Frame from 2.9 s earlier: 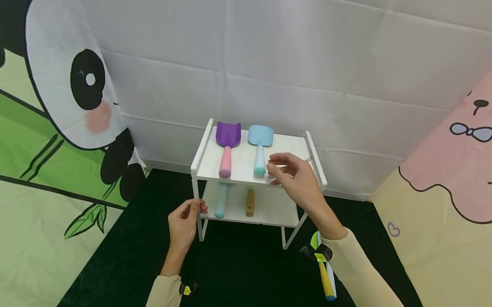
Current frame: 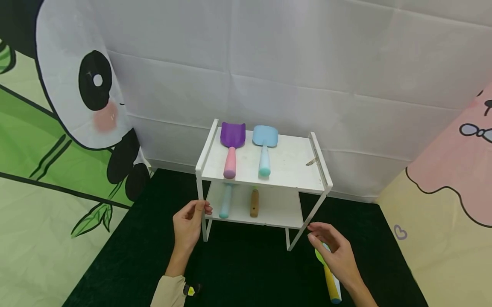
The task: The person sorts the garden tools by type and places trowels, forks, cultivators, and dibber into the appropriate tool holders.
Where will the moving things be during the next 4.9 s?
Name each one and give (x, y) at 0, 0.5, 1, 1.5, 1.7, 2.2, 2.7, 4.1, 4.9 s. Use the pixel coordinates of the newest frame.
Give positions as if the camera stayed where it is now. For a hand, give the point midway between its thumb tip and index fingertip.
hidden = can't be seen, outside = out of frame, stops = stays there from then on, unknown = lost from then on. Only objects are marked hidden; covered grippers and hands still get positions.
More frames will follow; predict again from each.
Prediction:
light blue garden fork: (327, 248) (327, 248) (327, 248) (327, 248) (327, 248) (327, 248) (334, 262) (337, 265) (337, 267)
right hand: (305, 229) (309, 237) (314, 243) (326, 252) (328, 257) (329, 264) (328, 271) (330, 272) (328, 277)

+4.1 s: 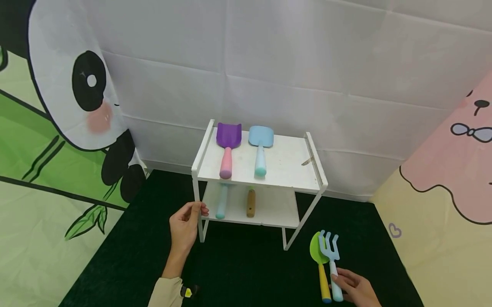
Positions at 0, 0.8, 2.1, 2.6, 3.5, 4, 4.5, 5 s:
light blue garden fork: (332, 263) (332, 264) (320, 268) (310, 266) (294, 253) (291, 244) (287, 232) (284, 225)
right hand: (326, 271) (324, 275) (315, 281) (305, 278) (290, 269) (286, 257) (282, 247) (278, 236)

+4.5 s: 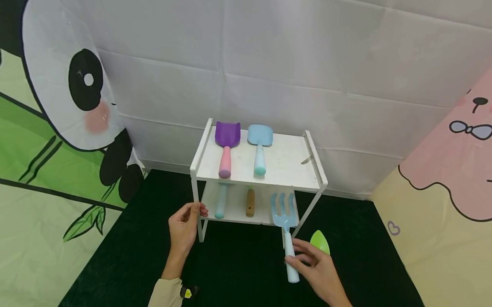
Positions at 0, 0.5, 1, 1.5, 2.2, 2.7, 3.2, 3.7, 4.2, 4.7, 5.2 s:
light blue garden fork: (287, 231) (284, 224) (283, 216) (280, 210) (279, 205) (278, 200) stops
right hand: (282, 246) (278, 235) (276, 226) (272, 219) (270, 212) (269, 206) (269, 202) stops

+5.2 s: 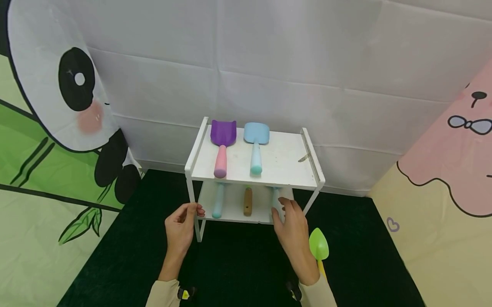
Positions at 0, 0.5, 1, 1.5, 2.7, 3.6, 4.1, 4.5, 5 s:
right hand: (269, 204) (271, 210) (276, 222) (283, 231) (301, 247) (312, 262) (311, 267) stops

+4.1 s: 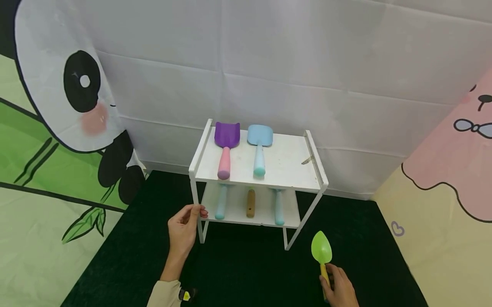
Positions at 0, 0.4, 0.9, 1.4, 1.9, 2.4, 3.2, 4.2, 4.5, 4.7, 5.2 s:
green trowel with yellow handle: (323, 264) (322, 265) (324, 269) (323, 271) (328, 270) (331, 267) (336, 264) (332, 265) (326, 265) (323, 262) hidden
right hand: (314, 271) (315, 272) (314, 273) (315, 276) (318, 277) (321, 274) (324, 270) (320, 266) (315, 264) (312, 261) (304, 254)

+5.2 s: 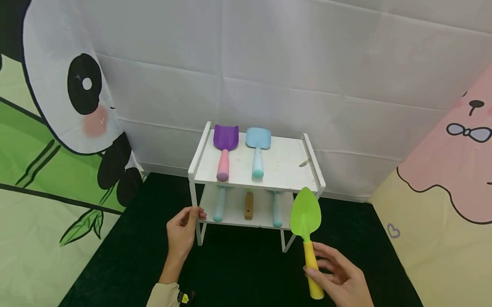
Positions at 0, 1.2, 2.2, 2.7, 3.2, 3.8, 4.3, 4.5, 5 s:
green trowel with yellow handle: (307, 241) (304, 207) (298, 187) (296, 179) (293, 174) (293, 169) (292, 163) (292, 160) (291, 157)
right hand: (302, 255) (301, 221) (294, 197) (293, 186) (292, 178) (289, 173) (287, 166) (287, 163) (285, 158)

